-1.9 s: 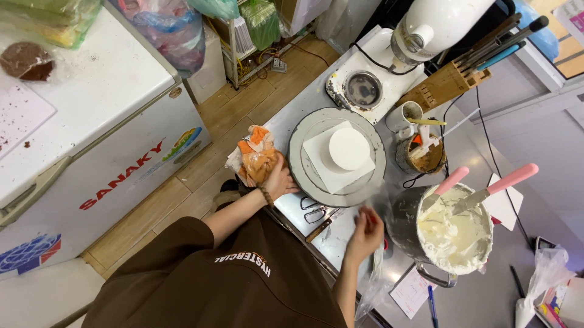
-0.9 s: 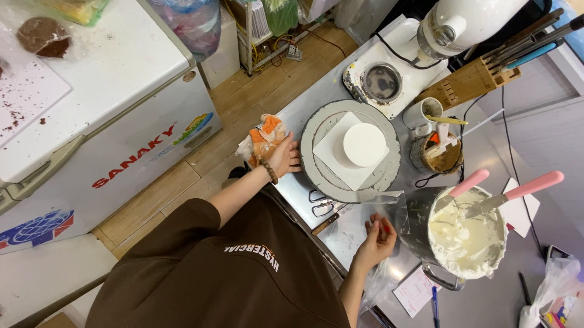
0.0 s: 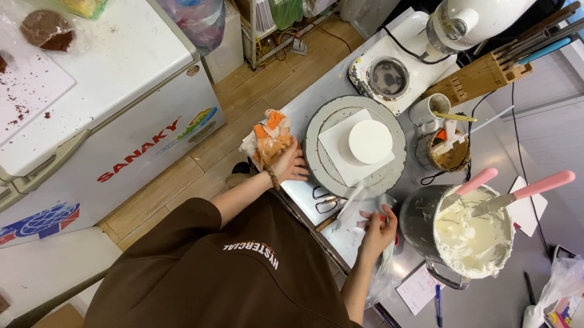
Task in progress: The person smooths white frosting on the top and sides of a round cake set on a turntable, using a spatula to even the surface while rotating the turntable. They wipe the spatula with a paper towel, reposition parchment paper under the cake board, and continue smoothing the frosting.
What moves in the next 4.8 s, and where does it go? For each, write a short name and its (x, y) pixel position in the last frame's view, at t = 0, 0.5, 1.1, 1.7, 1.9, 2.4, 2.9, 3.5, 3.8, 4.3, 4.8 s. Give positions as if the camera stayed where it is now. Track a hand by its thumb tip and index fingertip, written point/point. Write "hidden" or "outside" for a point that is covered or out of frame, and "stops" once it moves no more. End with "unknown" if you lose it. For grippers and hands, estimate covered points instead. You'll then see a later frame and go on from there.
round grey cake turntable: (355, 148) (354, 148) (354, 148) (353, 147) (353, 147) (352, 147) (352, 148) (348, 150) (339, 152) (350, 148) (363, 148)
white frosted cake on square board: (367, 144) (366, 144) (365, 144) (364, 143) (363, 144) (364, 144) (364, 144) (359, 144) (350, 145) (361, 143) (376, 142)
clear plastic frosting scraper: (360, 206) (357, 195) (356, 195) (354, 194) (355, 194) (355, 192) (354, 194) (340, 207) (356, 210) (376, 207) (364, 216)
left hand: (294, 139)/(306, 153) (286, 142)/(299, 154) (289, 147)/(299, 158) (294, 151)/(300, 165) (287, 141)/(293, 147) (299, 146)/(293, 146) (302, 158)/(303, 162) (302, 158)/(314, 181) (287, 148)/(291, 151) (311, 165)/(311, 170) (322, 161)/(320, 162)
right hand: (380, 212)/(390, 206) (379, 195)/(383, 189) (375, 192)/(379, 188) (373, 192)/(376, 187) (374, 192)/(376, 188) (374, 192)/(377, 187) (373, 191)/(375, 187) (357, 202)/(355, 195) (367, 212)/(364, 205) (390, 213)/(377, 215) (378, 223)/(366, 225)

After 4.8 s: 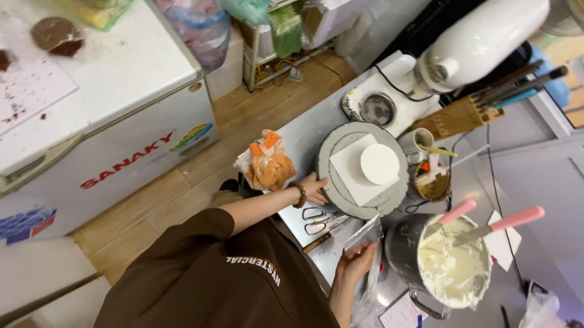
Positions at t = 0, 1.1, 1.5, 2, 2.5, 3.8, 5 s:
clear plastic frosting scraper: (363, 236) (328, 210) (302, 181) (301, 176) (299, 162) (315, 139) (318, 142)
orange and white cloth: (266, 161) (270, 156) (296, 144) (298, 141) (302, 123) stops
left hand: (325, 180)/(321, 181) (272, 177)/(248, 143) (290, 151)/(286, 115) (285, 161)/(282, 161) (291, 130)/(287, 126) (313, 118)/(313, 117) (306, 132)/(302, 130)
right hand: (377, 244)/(365, 245) (335, 221)/(334, 223) (304, 185)/(312, 183) (302, 175)/(312, 175) (307, 152)/(308, 153) (310, 135)/(313, 133) (315, 136)/(318, 136)

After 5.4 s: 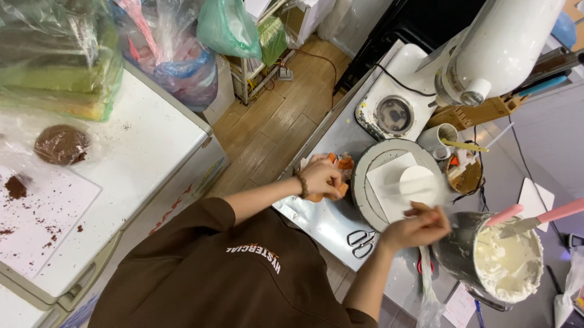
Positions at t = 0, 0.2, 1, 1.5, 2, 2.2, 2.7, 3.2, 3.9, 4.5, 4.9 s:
white frosted cake on square board: (413, 186) (413, 186) (413, 186) (413, 186) (425, 184) (428, 181) (439, 182) (437, 180) (444, 183) (436, 180) (434, 180)
clear plastic frosting scraper: (412, 193) (413, 212) (363, 246) (378, 244) (378, 244) (378, 244) hidden hidden hidden hidden hidden
left hand: (340, 195)/(334, 187) (325, 180)/(324, 169) (320, 186)/(326, 173) (362, 191)/(374, 173) (378, 183)/(378, 167) (382, 186)/(380, 173) (396, 202)/(398, 166) (394, 205)/(392, 174) (395, 197)/(403, 179) (388, 181)/(384, 172) (387, 187)/(385, 175)
right hand: (431, 213)/(429, 209) (435, 231)/(435, 227) (374, 249)/(379, 247) (405, 232)/(418, 227) (433, 226)/(438, 215) (444, 221)/(446, 209) (433, 227)/(452, 212) (429, 224)/(453, 211) (432, 228)/(450, 216) (444, 230)/(448, 217) (444, 230)/(448, 218)

